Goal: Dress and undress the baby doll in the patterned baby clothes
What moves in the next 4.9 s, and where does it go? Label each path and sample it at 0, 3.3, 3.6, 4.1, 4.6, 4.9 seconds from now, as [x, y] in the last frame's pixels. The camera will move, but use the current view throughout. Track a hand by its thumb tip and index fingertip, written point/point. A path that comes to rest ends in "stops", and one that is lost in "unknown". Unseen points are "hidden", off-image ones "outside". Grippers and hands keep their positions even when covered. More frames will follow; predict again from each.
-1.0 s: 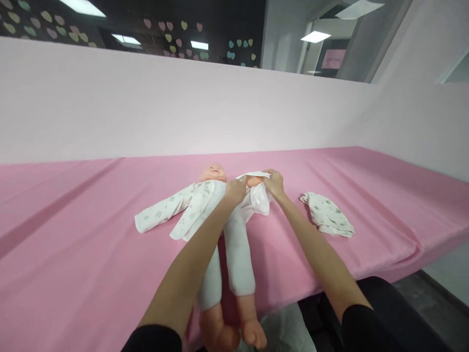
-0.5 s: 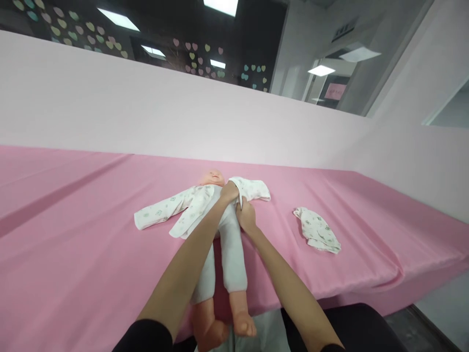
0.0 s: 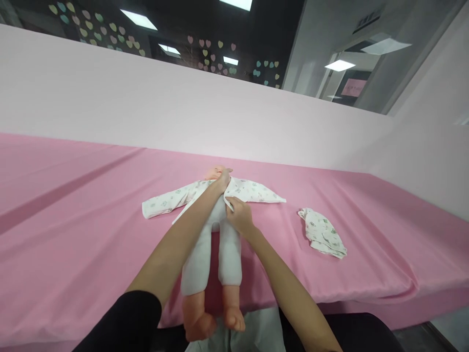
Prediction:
patterned baby shirt: [229, 192] [228, 198] [225, 198] [196, 191] stops
left hand: [238, 169]/[243, 179] [224, 176]/[223, 181] [213, 182]/[217, 183] [168, 171]/[172, 167] [217, 198]/[223, 191] [214, 208]/[222, 199]
right hand: [229, 206]/[223, 200] [223, 177]/[224, 176] [226, 182]/[222, 176] [252, 176]/[255, 179] [223, 182]/[228, 181] [227, 195]/[233, 187]

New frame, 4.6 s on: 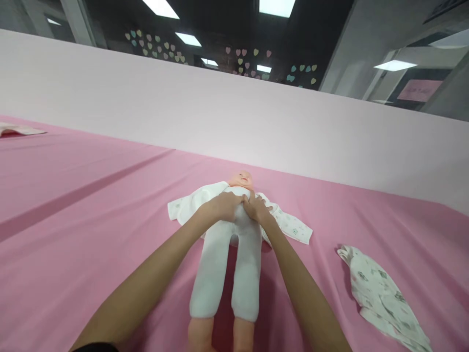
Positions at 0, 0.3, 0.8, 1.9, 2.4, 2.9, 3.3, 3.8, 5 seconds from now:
baby doll: [236, 226] [232, 236] [242, 277] [242, 242] [240, 241] [240, 234] [241, 234] [237, 233] [237, 233]
patterned baby pants: [380, 294] [380, 294] [380, 294] [380, 294] [380, 294] [380, 294] [380, 294] [350, 324] [239, 201]
left hand: [235, 217]/[243, 208] [230, 229]/[240, 218] outside/[235, 339] [200, 337]/[213, 316] [193, 328]/[198, 293] [218, 335]/[211, 309] [216, 349]/[210, 319] outside/[215, 326] [259, 179]/[268, 146]
right hand: [244, 196]/[250, 193] [248, 214]/[255, 203] outside/[248, 345] outside/[236, 320] [239, 333]/[240, 318] [240, 334]/[237, 311] [301, 335]/[292, 294] [363, 295]/[353, 287] [273, 161]/[282, 144]

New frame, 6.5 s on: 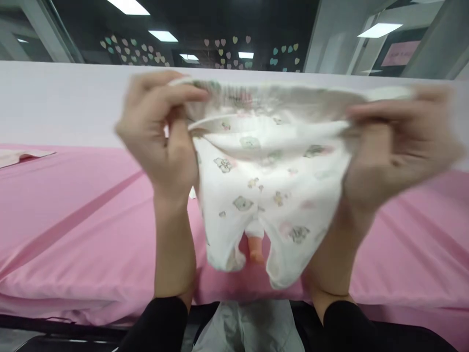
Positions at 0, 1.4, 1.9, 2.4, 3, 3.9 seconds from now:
patterned baby pants: hidden [250, 189] [262, 193] [264, 191] [266, 190] [261, 184]

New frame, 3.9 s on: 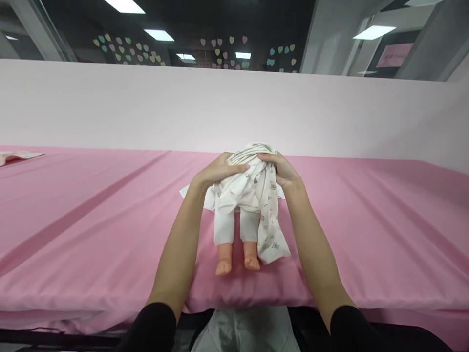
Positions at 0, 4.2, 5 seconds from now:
baby doll: [232, 217] [228, 200] [234, 192]
patterned baby pants: [254, 189] [212, 209] [226, 212]
left hand: [250, 163]/[250, 161] [209, 194]/[214, 195] [220, 204]/[215, 197]
right hand: [254, 156]/[248, 151] [228, 236]/[210, 211] [230, 231]/[228, 236]

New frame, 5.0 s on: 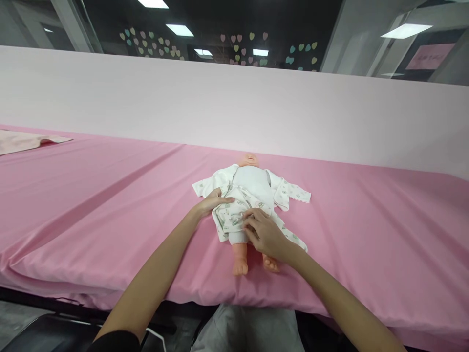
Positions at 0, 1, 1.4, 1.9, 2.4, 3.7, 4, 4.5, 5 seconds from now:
patterned baby pants: [242, 210] [247, 221] [258, 217] [268, 224] [266, 220] [264, 220] stops
left hand: [236, 201]/[231, 194] [236, 193]/[236, 196] [232, 198]/[234, 189] [274, 214]/[264, 209] [269, 205]/[267, 201] [265, 200]/[268, 193] [260, 193]/[264, 192] [262, 196]/[260, 184] [266, 202]/[265, 189]
right hand: [247, 229]/[244, 234] [255, 218]/[257, 213] [283, 193]/[288, 194] [276, 192]/[277, 205] [272, 198]/[272, 194] [265, 205]/[262, 204] [268, 200]/[263, 199] [264, 209]/[259, 203] [266, 204]/[263, 199]

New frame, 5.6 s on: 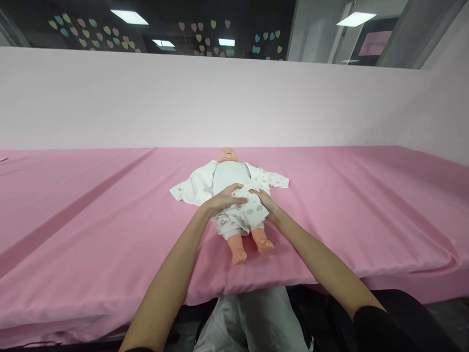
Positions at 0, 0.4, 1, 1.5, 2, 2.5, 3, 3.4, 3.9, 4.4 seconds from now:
patterned baby pants: [242, 211] [239, 210] [237, 208] [239, 207] [238, 209] [239, 209] [236, 206] [231, 206] [227, 205] [229, 210]
left hand: [249, 200]/[247, 190] [242, 193]/[239, 186] [235, 190]/[236, 182] [244, 210]/[248, 184] [241, 196]/[244, 182] [238, 208]/[243, 180] [234, 199]/[238, 177] [227, 191]/[233, 174] [226, 193]/[228, 170] [230, 211]/[239, 186]
right hand: [247, 192]/[246, 191] [243, 199]/[240, 193] [244, 203]/[240, 196] [243, 198]/[244, 195] [247, 196]/[242, 191] [247, 198]/[243, 190] [259, 188]/[255, 186] [251, 209]/[240, 201] [250, 199]/[255, 185] [240, 201]/[235, 193]

